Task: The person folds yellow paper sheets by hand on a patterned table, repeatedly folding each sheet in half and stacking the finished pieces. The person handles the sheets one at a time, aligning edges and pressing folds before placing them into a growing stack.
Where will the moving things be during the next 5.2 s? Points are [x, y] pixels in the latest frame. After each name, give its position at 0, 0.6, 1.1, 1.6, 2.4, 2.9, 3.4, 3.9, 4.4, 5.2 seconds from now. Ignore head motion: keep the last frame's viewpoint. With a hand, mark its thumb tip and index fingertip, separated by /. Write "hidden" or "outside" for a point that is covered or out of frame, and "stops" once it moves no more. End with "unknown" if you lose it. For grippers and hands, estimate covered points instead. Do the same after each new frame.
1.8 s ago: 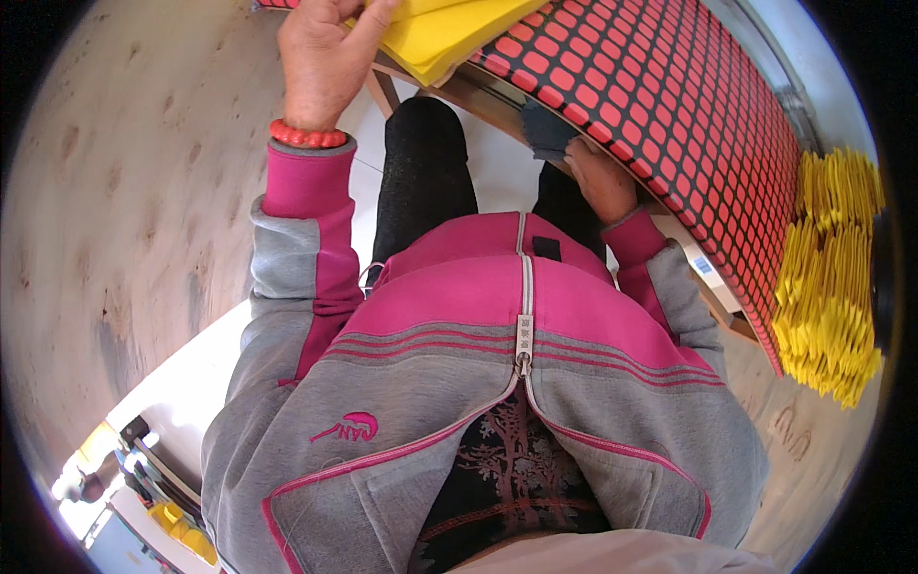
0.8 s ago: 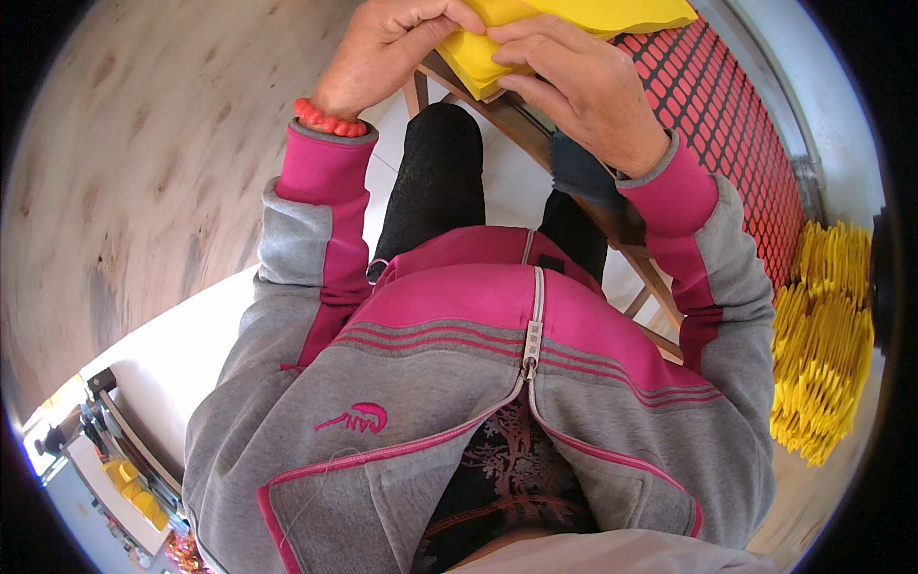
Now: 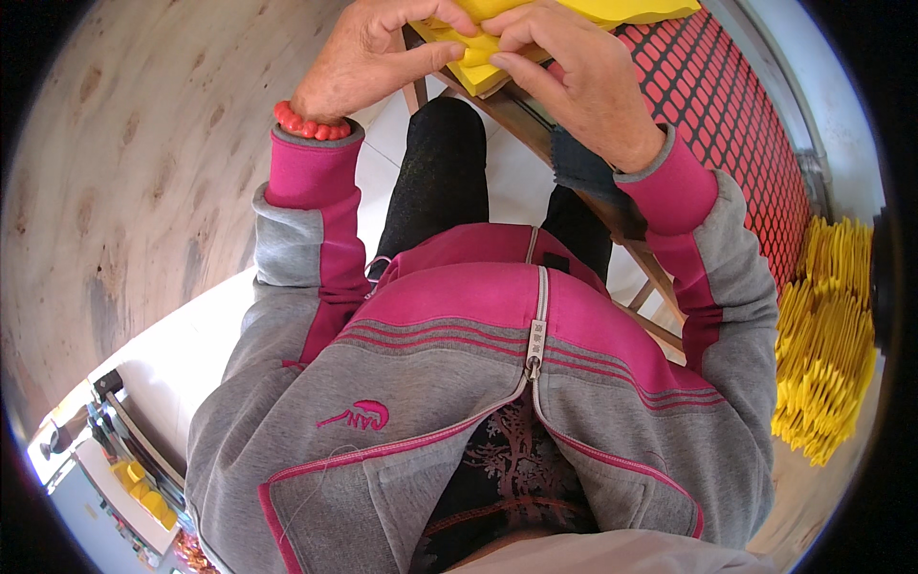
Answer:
bunch of yellow paper sheets: [574, 4] [566, 2] [498, 5] [481, 6] [554, 2] outside outside outside [522, 8] outside
left hand: [452, 53]/[468, 32] [448, 36]/[463, 30] [461, 30]/[456, 30] [454, 42]/[447, 30] [464, 17]/[453, 17] [439, 24]/[456, 22] [421, 45]/[459, 20] [447, 49]/[457, 32] [451, 40]/[448, 29] [461, 35]/[460, 30]
right hand: [510, 59]/[515, 47] [505, 58]/[516, 49] [511, 56]/[522, 32] [512, 51]/[522, 36] [503, 58]/[505, 46] [507, 57]/[519, 47] [507, 58]/[519, 46] [506, 55]/[519, 43] [500, 194]/[503, 181] [567, 197]/[581, 188]

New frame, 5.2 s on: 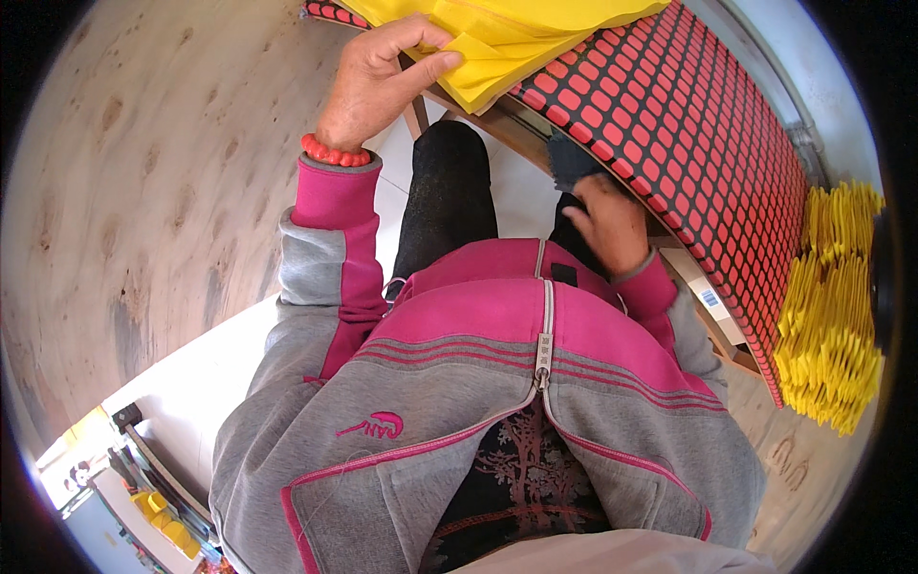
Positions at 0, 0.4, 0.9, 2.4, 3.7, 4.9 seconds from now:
bunch of yellow paper sheets: [509, 9] outside [497, 2] [500, 4] [492, 9] [475, 19]
right hand: [569, 201]/[580, 191] [513, 58]/[522, 48] [496, 61]/[504, 46] [491, 62]/[508, 50] [496, 46]/[504, 52] [494, 50]/[503, 53]

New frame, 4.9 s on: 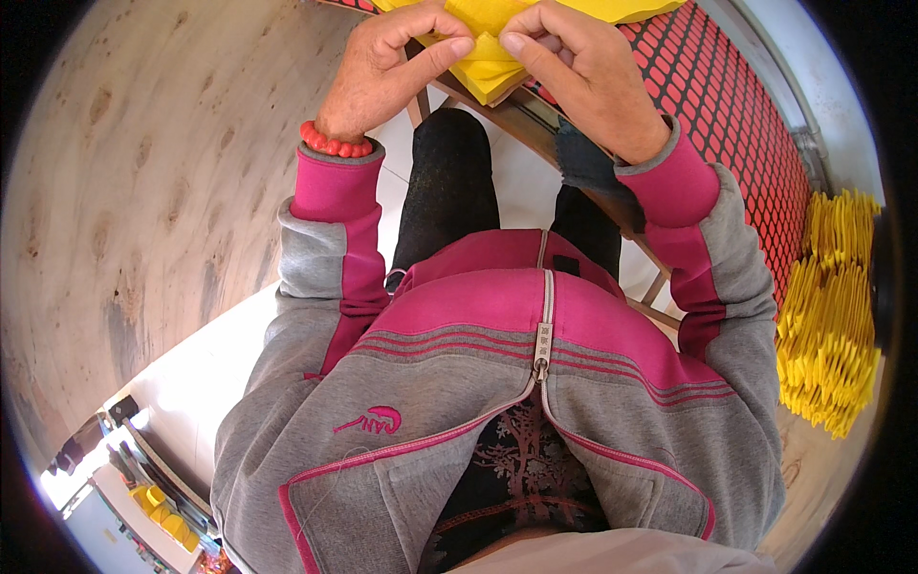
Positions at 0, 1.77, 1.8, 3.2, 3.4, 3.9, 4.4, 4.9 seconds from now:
bunch of yellow paper sheets: [495, 7] [484, 11] [484, 10] outside outside [651, 6] [722, 151] [704, 151]
left hand: [459, 48]/[457, 46] [461, 58]/[457, 49] [462, 60]/[455, 48] outside outside [701, 124]/[720, 121] [745, 287]/[746, 274] [723, 132]/[733, 103]
right hand: [515, 41]/[523, 44] [510, 51]/[513, 42] [510, 50]/[513, 41] outside/[568, 14] outside [712, 25]/[702, 18] [764, 148]/[755, 142] [772, 140]/[760, 135]

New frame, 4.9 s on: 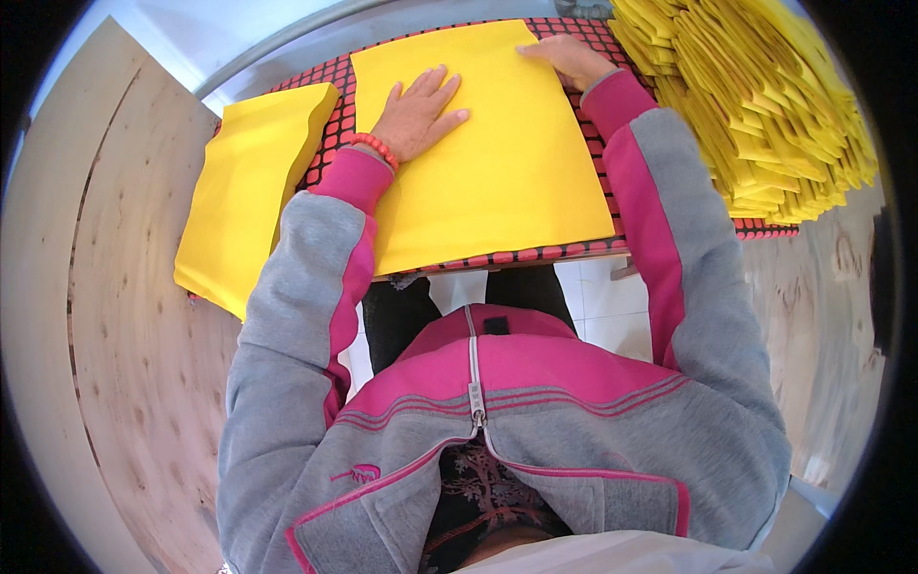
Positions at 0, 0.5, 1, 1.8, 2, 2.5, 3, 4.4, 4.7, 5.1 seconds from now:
bunch of yellow paper sheets: [480, 141] [476, 151] [485, 146] [490, 144] [498, 138] [498, 139] [509, 132] [508, 134] [511, 136] [522, 130]
left hand: [463, 116]/[454, 79] [454, 129]/[444, 83] [461, 131]/[453, 86] [471, 142]/[468, 98] [471, 143]/[467, 101] [470, 144]/[468, 101] [465, 137]/[464, 98] [462, 137]/[454, 97] stops
right hand: [517, 50]/[515, 58] [504, 53]/[504, 45] [521, 61]/[530, 56] [535, 71]/[535, 62] [557, 68]/[560, 77] [556, 92]/[559, 79] [602, 98]/[611, 114] [649, 157]/[662, 175] [650, 162]/[656, 158] [594, 77]/[603, 94]

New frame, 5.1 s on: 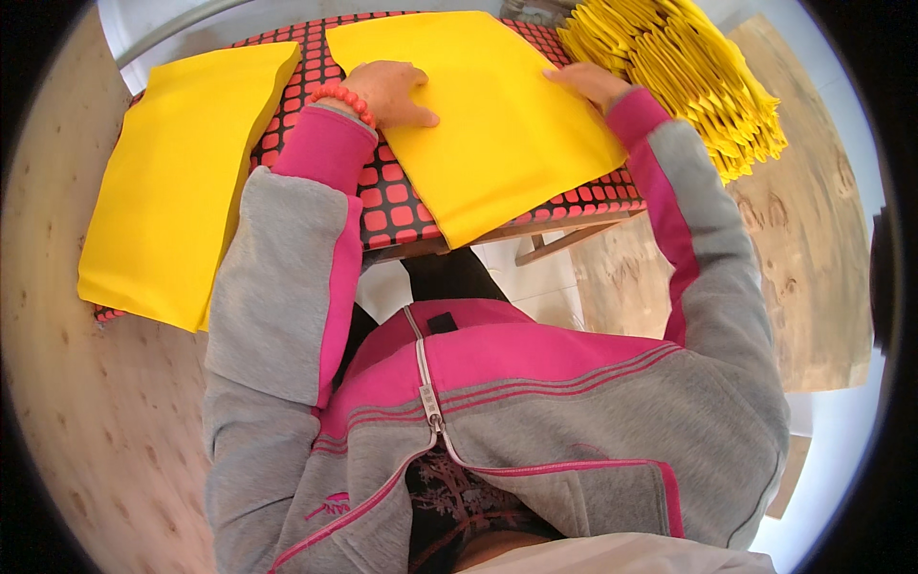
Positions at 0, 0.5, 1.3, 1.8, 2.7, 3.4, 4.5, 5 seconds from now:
bunch of yellow paper sheets: [476, 115] [468, 116] [473, 115] [476, 111] [411, 89] [461, 117] [461, 139] [454, 117]
left hand: [430, 119]/[415, 83] [427, 115]/[413, 86] [417, 106]/[406, 87] [417, 102]/[408, 73] [541, 179]/[524, 118] [471, 169]/[463, 173] [307, 221]/[324, 196] [302, 147]/[299, 146]
right hand: [543, 74]/[545, 89] [500, 34]/[501, 33] [505, 34]/[504, 47] [503, 42]/[502, 45] [523, 67]/[518, 63] [548, 120]/[538, 114] [583, 185]/[574, 166] [579, 136]/[564, 127]

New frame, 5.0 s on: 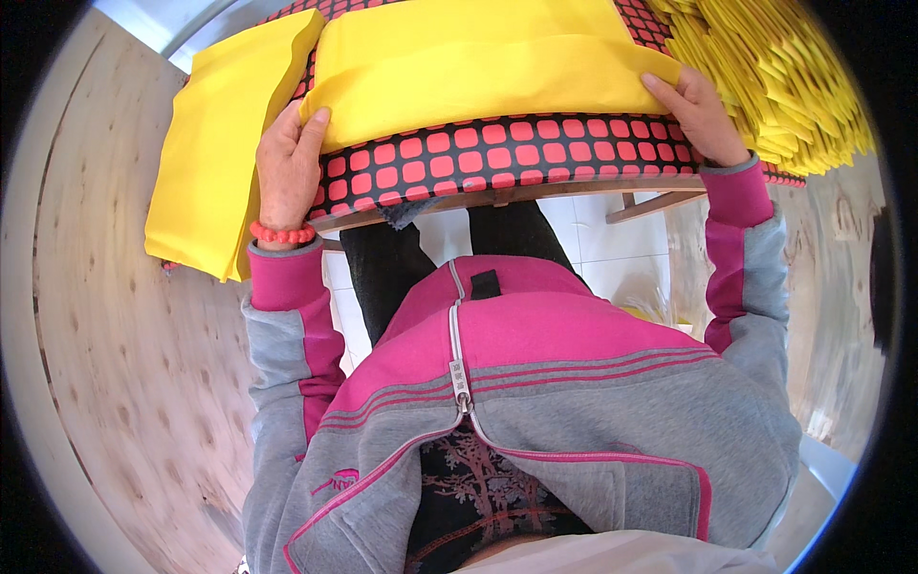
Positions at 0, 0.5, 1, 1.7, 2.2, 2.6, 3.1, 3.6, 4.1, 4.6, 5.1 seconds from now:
bunch of yellow paper sheets: [480, 60] [475, 63] [483, 67] [471, 67] [476, 64] [460, 66] [474, 58] [477, 64] [476, 61] stops
left hand: [320, 109]/[324, 107] [324, 109]/[313, 112] [319, 108]/[311, 117] [316, 111]/[311, 118] [368, 93]/[356, 60] [528, 158]/[509, 87] [509, 158]/[494, 91] [455, 168]/[435, 100] [364, 164]/[319, 115] [437, 171]/[416, 107] [427, 154]/[401, 90]
right hand: [643, 79]/[629, 69] [633, 71]/[639, 64] [630, 65]/[641, 45] [628, 62]/[640, 46] [626, 61]/[639, 45] [627, 60]/[640, 47] [514, 114]/[528, 70] [530, 159]/[549, 90] [619, 130]/[655, 92] [553, 151]/[567, 94] [586, 140]/[615, 93]

